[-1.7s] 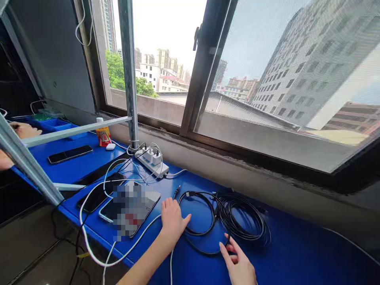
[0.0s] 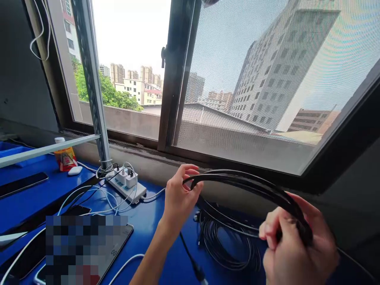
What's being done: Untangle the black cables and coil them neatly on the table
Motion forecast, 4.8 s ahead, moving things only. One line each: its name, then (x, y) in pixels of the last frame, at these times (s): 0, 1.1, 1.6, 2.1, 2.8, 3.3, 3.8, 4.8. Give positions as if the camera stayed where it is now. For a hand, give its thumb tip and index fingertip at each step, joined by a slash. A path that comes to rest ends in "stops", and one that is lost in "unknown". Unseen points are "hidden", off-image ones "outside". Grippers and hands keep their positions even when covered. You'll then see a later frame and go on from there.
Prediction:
black cable: (246, 202) (249, 216) (245, 194) (248, 175) (223, 177) (226, 187) (224, 193) (215, 200)
left hand: (200, 176)/(198, 172) (212, 189)/(199, 203) (232, 205)/(224, 230) (217, 186)/(227, 176) (187, 175)/(195, 159) (208, 178)/(199, 153) (203, 167)/(211, 177) (202, 168)/(204, 184)
right hand: (271, 201)/(275, 195) (267, 235)/(274, 196) unknown

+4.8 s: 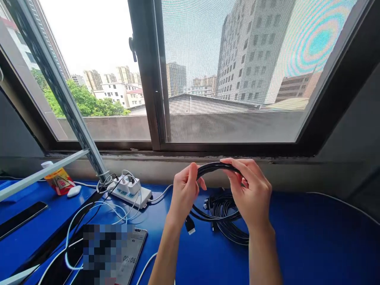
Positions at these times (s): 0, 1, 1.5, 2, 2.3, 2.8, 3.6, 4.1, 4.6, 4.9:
black cable: (218, 188) (218, 197) (220, 183) (207, 193) (194, 202) (181, 215) (184, 218) stops
left hand: (199, 160)/(205, 175) (212, 165)/(208, 161) (210, 176)/(206, 178) (185, 188)/(187, 194) (172, 197)/(176, 200) (168, 204)/(164, 211) (166, 195)/(159, 196) (168, 190)/(160, 193) (156, 189)/(149, 196) (156, 189)/(148, 195)
right hand: (224, 165)/(218, 163) (210, 177)/(212, 173) (228, 159)/(233, 162) (206, 170)/(217, 174) (201, 185)/(202, 182) (188, 201)/(190, 200) (192, 197)/(194, 196) (202, 183)/(200, 184) (222, 182)/(219, 185) (239, 197)/(235, 194)

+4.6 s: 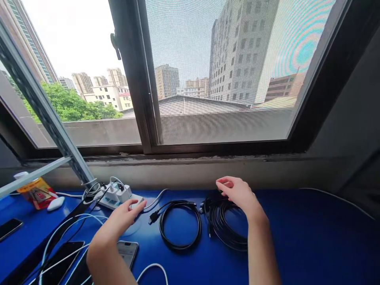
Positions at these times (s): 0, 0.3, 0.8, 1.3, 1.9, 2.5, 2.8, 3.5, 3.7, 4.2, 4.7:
black cable: (230, 223) (230, 223) (230, 223) (238, 224) (222, 260) hidden hidden hidden hidden hidden hidden
left hand: (146, 197)/(140, 204) (146, 196)/(139, 203) (159, 194)/(147, 198) (154, 195)/(143, 197) (244, 227)/(226, 230) (248, 215)/(243, 200) (238, 193)/(236, 192) (248, 222)/(242, 189) (249, 229)/(247, 184) (224, 222)/(228, 177) (218, 214)/(217, 186)
right hand: (217, 184)/(214, 187) (235, 199)/(231, 195) (243, 204)/(244, 204) (246, 198)/(245, 198) (213, 173)/(208, 166) (261, 204)/(255, 193) (231, 231)/(231, 205) (212, 265)/(188, 254) (228, 271)/(189, 251) (198, 263)/(176, 230) (183, 257)/(169, 221)

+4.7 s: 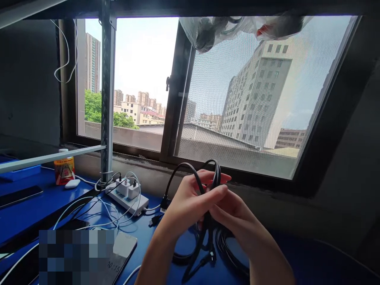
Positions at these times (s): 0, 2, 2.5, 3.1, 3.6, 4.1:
black cable: (199, 207) (192, 186) (204, 188) (229, 193) (216, 207) (212, 211)
left hand: (232, 187)/(230, 181) (179, 154)/(183, 160) unknown

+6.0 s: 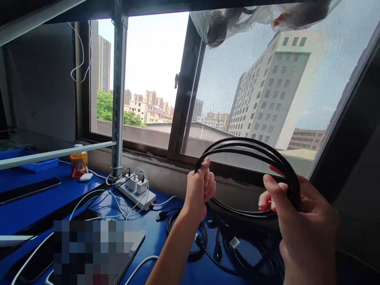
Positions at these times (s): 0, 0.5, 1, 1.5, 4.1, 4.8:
black cable: (246, 178) (289, 189) (287, 195) (283, 180) (249, 186) (230, 177)
left hand: (215, 154)/(202, 185) (244, 187)/(243, 223) (241, 199)/(261, 229) (235, 166)/(241, 181) (217, 153)/(210, 190) (206, 150)/(194, 188)
right hand: (261, 170)/(266, 171) (302, 191)/(313, 225) (314, 193)/(316, 203) (314, 194)/(311, 227) (258, 169)/(270, 155) (253, 166)/(255, 169)

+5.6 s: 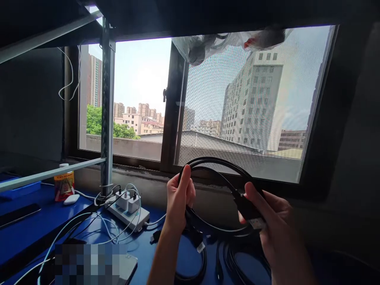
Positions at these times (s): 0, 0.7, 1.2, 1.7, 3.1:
black cable: (221, 195) (222, 198) (221, 199) (220, 202) (186, 244)
left hand: (192, 163)/(184, 196) (191, 163)/(180, 196) (204, 165)/(189, 196) (200, 197)/(204, 195) (180, 226)/(168, 223)
right hand: (240, 184)/(241, 210) (236, 188)/(255, 166) (243, 175)/(252, 175) (235, 176)/(236, 177) (195, 226)/(198, 227)

